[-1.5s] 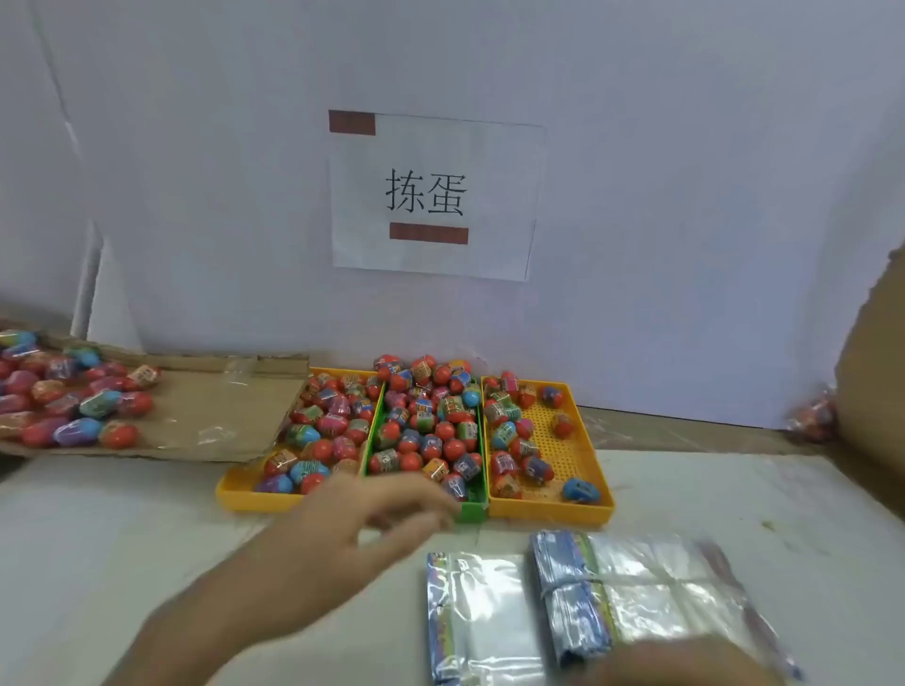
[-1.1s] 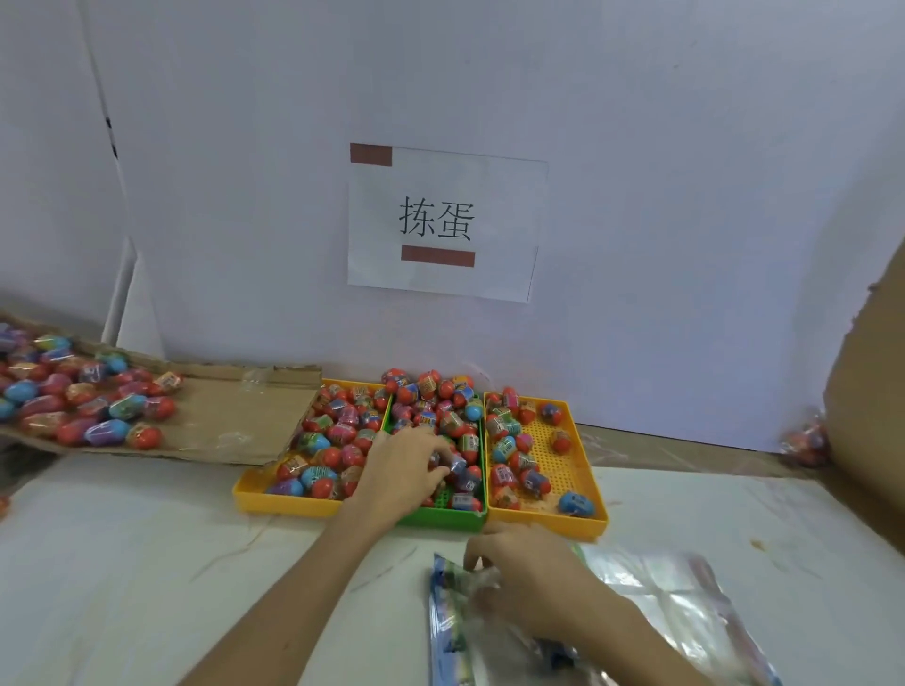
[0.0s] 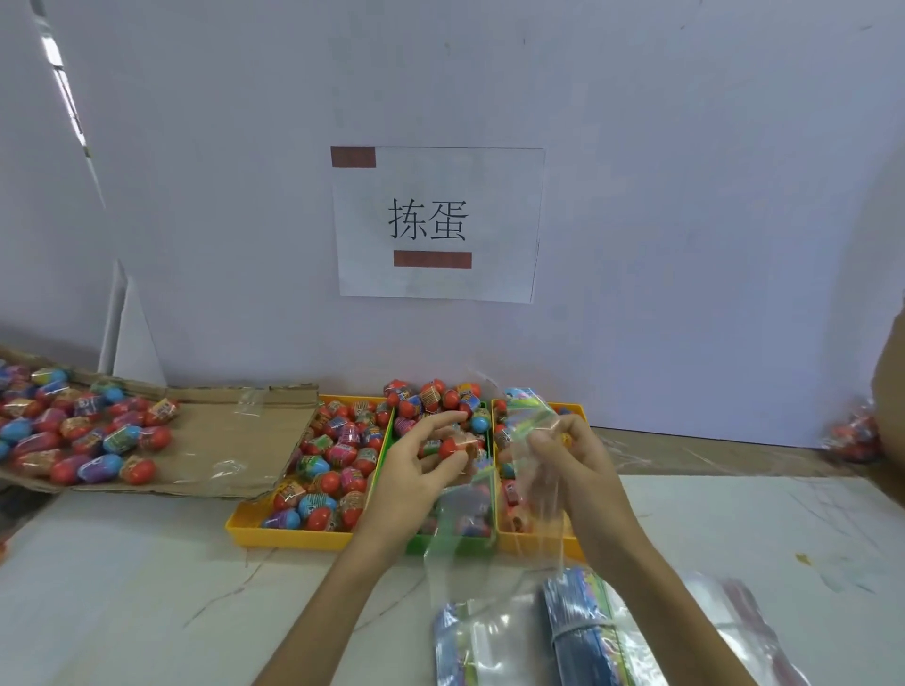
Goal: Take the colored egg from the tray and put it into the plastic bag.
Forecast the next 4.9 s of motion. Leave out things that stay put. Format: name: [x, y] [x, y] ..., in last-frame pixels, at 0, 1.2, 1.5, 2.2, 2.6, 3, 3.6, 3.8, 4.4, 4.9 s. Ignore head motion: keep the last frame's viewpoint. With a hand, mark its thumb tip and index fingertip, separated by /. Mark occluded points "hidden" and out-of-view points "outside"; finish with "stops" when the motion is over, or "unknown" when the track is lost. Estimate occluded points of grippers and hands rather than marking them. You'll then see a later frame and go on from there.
clear plastic bag with colorful header: [495, 495] [567, 473] [557, 470] [508, 505] [483, 512] [431, 472] [427, 461] [408, 463] [413, 488] [412, 496]
red egg with orange label: [458, 448] [507, 545] [486, 546] [456, 568] [439, 558] [415, 529] [443, 507] [491, 457] [452, 493] [447, 497]
left hand: [463, 453]/[466, 416] [506, 539]/[522, 527] [482, 553]/[503, 529] [502, 549]/[505, 510] [480, 530]/[477, 552] [411, 485]/[446, 480] [403, 479]/[446, 473] [410, 480]/[427, 459] [405, 484]/[438, 494] [440, 495]/[467, 511]
right hand: [531, 434]/[544, 450] [601, 426]/[582, 422] [555, 432]/[555, 423] [522, 467]/[523, 447] [537, 448]/[546, 429] [450, 512]/[448, 514] [441, 512]/[449, 494] [492, 463]/[507, 449] [457, 500]/[463, 475] [451, 501]/[452, 476]

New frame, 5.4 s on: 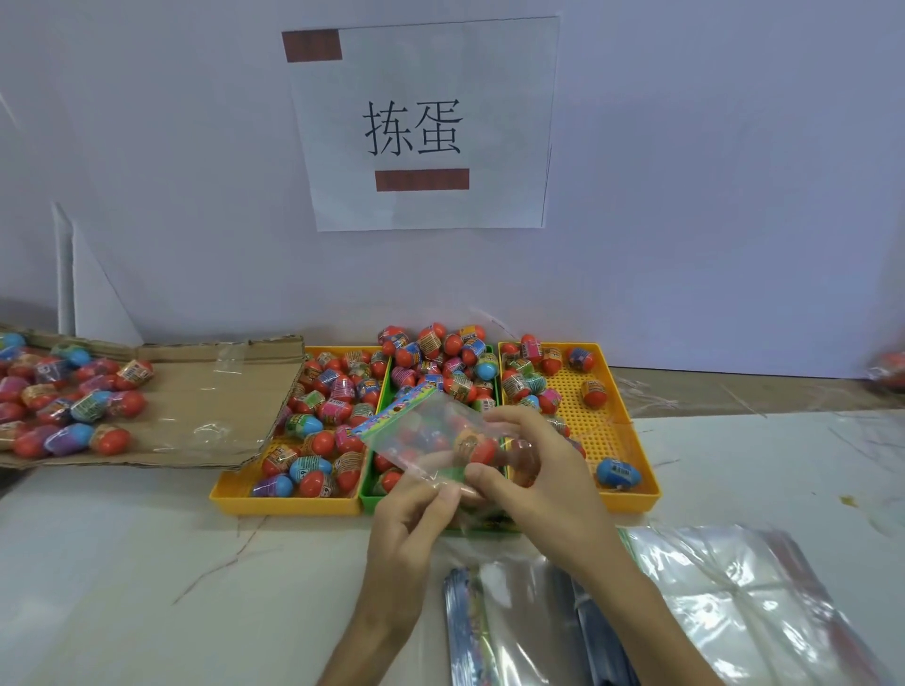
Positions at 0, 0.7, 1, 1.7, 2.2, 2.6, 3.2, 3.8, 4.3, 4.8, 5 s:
clear plastic bag with colorful header: [438, 443] [465, 467] [448, 469] [423, 477] [421, 470] [418, 463] [420, 453] [418, 455] [425, 457] stops
red egg with orange label: [475, 451] [479, 438] [459, 440] [413, 445] [399, 435] [394, 431] [397, 422] [394, 425] [409, 430] [416, 433] [408, 428]
blue egg: [618, 474] [618, 474] [618, 474] [618, 474] [603, 452] [504, 458] [496, 442] [489, 437] [483, 432] [482, 435] [489, 431]
left hand: [454, 481]/[487, 486] [499, 522]/[530, 541] [442, 461]/[489, 456] [414, 461]/[449, 458] [402, 451]/[446, 453] [389, 444]/[440, 444] [376, 447]/[435, 436] [377, 445]/[442, 423] [422, 451]/[458, 423] [445, 469]/[465, 435] [438, 467]/[460, 430]
right hand: [465, 469]/[475, 421] [482, 443]/[495, 437] [472, 452]/[483, 444] [476, 492]/[458, 432] [590, 446]/[584, 432] [520, 464]/[511, 436] [508, 453]/[503, 420] [494, 452]/[503, 431] [500, 445]/[500, 419] stops

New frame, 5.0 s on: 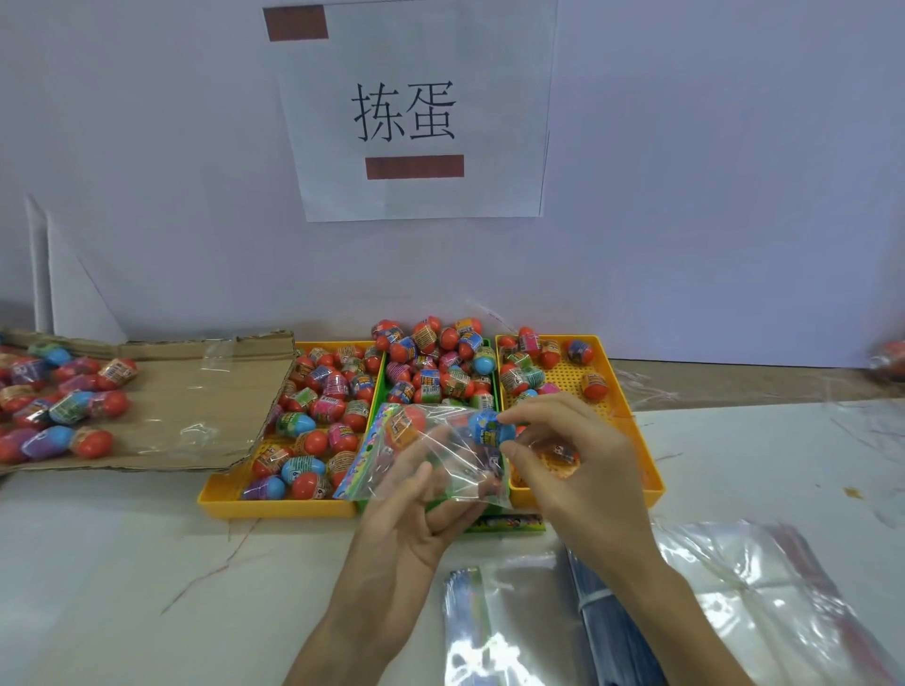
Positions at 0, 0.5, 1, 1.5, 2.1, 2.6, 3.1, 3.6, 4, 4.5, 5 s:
clear plastic bag with colorful header: [424, 457] [427, 460] [421, 459] [443, 463] [476, 493] [465, 475] [469, 466] [448, 478] [457, 478] [437, 452] [447, 461]
red egg with orange label: [404, 427] [420, 436] [415, 430] [427, 437] [462, 468] [441, 491] [453, 490] [439, 506] [444, 505] [416, 495] [436, 505]
blue egg: [489, 430] [476, 435] [466, 442] [473, 440] [498, 503] [489, 492] [498, 498] [480, 513] [487, 502] [454, 480] [479, 488]
left hand: [436, 467]/[459, 428] [451, 479]/[472, 439] [468, 484]/[466, 436] [492, 500]/[467, 449] [370, 437]/[430, 433] [485, 512]/[474, 483] [472, 495]/[476, 466] [470, 501]/[467, 482] [470, 492]/[466, 454] [413, 465]/[425, 429] [439, 473]/[447, 437]
right hand: [504, 443]/[499, 420] [494, 451]/[493, 425] [481, 462]/[486, 423] [479, 464]/[479, 423] [518, 424]/[526, 410] [532, 424]/[518, 383] [478, 460]/[486, 448] [466, 477]/[466, 441] [487, 457]/[488, 433] [543, 432]/[546, 421] [525, 461]/[522, 447]

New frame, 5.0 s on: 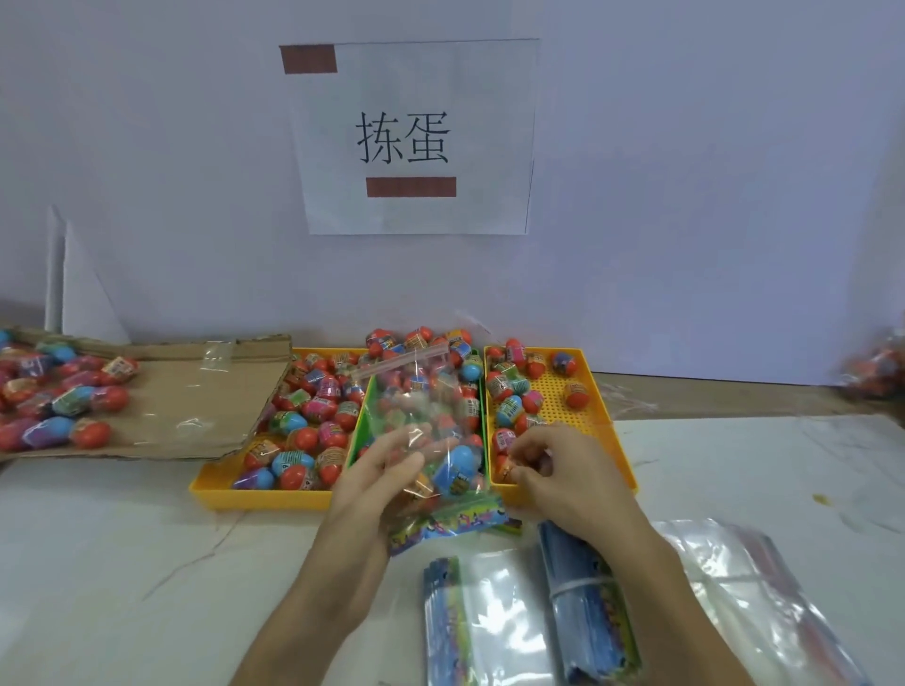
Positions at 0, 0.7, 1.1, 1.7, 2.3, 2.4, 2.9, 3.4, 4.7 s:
clear plastic bag with colorful header: [428, 450] [455, 471] [464, 467] [454, 466] [446, 469] [445, 469] [454, 468] [453, 477] [438, 493]
red egg with orange label: [417, 491] [427, 498] [425, 499] [427, 509] [425, 511] [421, 512] [423, 505] [429, 519] [421, 525]
blue egg: [455, 470] [473, 497] [473, 499] [466, 502] [463, 505] [462, 507] [461, 499] [463, 511] [464, 516]
red egg with orange label: [511, 470] [489, 385] [469, 433] [455, 471] [456, 471] [457, 472] [456, 466] [458, 480] [446, 484]
red egg with dark blue label: hidden hidden hidden [534, 453] [541, 414] [537, 401] [478, 396] [453, 420] [412, 456]
left hand: [420, 459]/[430, 430] [459, 475]/[459, 435] [460, 489]/[463, 437] [433, 475]/[445, 432] [435, 480]/[444, 442] [431, 477]/[448, 444] [425, 463]/[451, 436] [436, 472]/[445, 436] [417, 468]/[435, 452]
right hand: [506, 459]/[503, 446] [513, 401]/[512, 380] [521, 413]/[491, 379] [534, 456]/[520, 445] [525, 418]/[527, 397] [532, 397]/[536, 376] [487, 413]/[501, 379] [461, 426]/[467, 410] [466, 431]/[467, 412]

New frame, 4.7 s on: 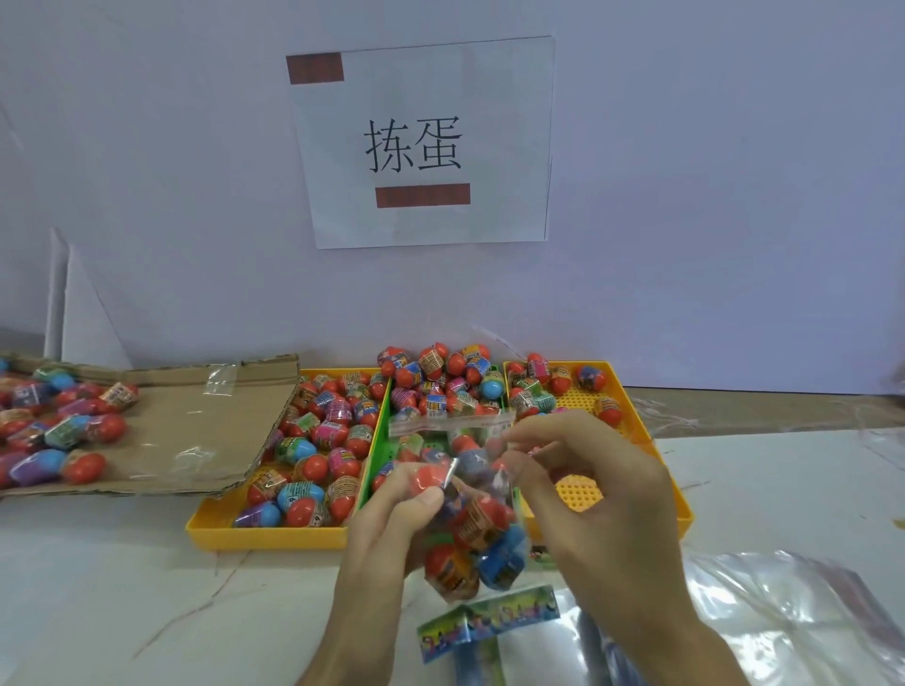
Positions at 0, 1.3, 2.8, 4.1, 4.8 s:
clear plastic bag with colorful header: [470, 530] [454, 521] [444, 573] [469, 600] [477, 598]
red egg with orange label: [451, 570] [430, 563] [416, 619] hidden hidden
blue egg: [502, 557] [482, 552] [465, 614] [479, 639] [483, 650]
red egg with orange label: [481, 521] [469, 506] [464, 565] [483, 599] [491, 606]
red egg with dark blue label: [437, 487] [422, 507] [423, 560] [455, 576] [461, 583]
thin adhesive backing strip: [450, 421] [441, 417] hidden hidden [414, 487]
left hand: [444, 500]/[463, 481] [423, 486]/[435, 473] [424, 467]/[437, 474] [446, 508]/[469, 480] [458, 518]/[485, 508]
right hand: [499, 455]/[502, 433] [428, 535]/[450, 482] [473, 489]/[464, 493] [451, 487]/[451, 484] [455, 501]/[455, 490]

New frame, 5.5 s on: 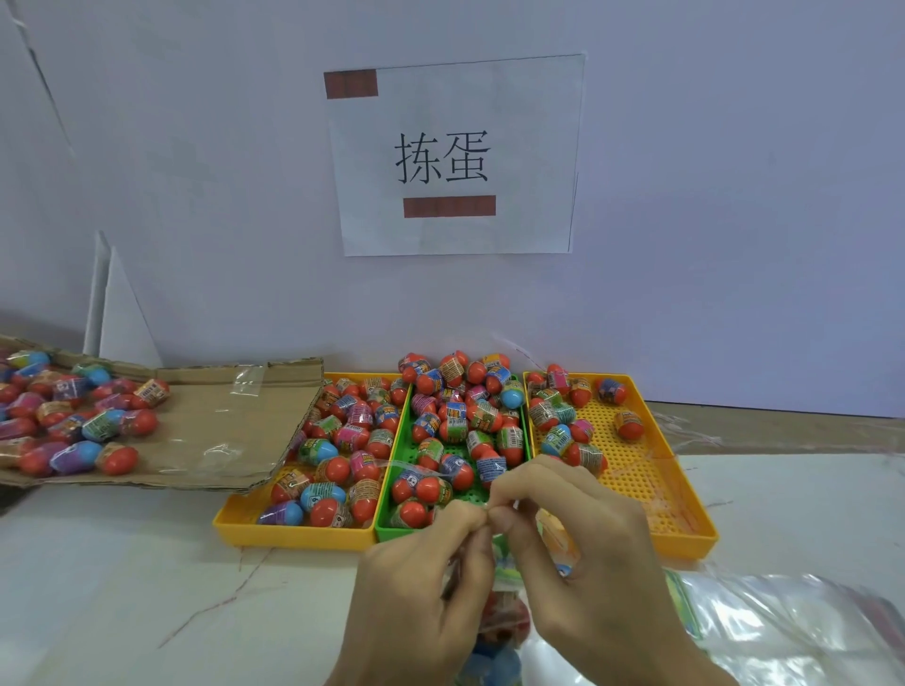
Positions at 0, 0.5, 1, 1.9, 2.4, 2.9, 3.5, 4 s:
clear plastic bag with colorful header: [495, 601] [499, 600] [475, 576] [448, 574] [452, 578] [508, 523] [518, 534] [511, 546]
red egg with orange label: hidden hidden [449, 617] [420, 612] [420, 607] [484, 555] [501, 562] [493, 573]
blue egg: [489, 669] [499, 665] [501, 608] [464, 614] [466, 609] [541, 546] [557, 545] [543, 555]
red egg with orange label: [503, 618] [510, 617] [498, 564] [465, 569] [467, 561] [523, 503] [541, 494] [528, 504]
red egg with dark blue label: hidden hidden [450, 565] [420, 555] [423, 555] [477, 502] [487, 501] [489, 513]
thin adhesive backing strip: [441, 481] [529, 504] [601, 445] hidden hidden hidden hidden hidden
left hand: [494, 520]/[499, 533] [501, 531]/[513, 534] [433, 486]/[451, 482] [389, 471]/[411, 467] [400, 464]/[420, 447] [446, 488]/[457, 482] [446, 492]/[458, 500] [468, 504]/[459, 496]
right hand: [494, 507]/[492, 517] [531, 475]/[532, 493] [673, 396]/[669, 413] [775, 392]/[703, 397] [481, 532]/[493, 538] [543, 468]/[545, 475] [561, 460]/[539, 448] [534, 474]/[518, 461]

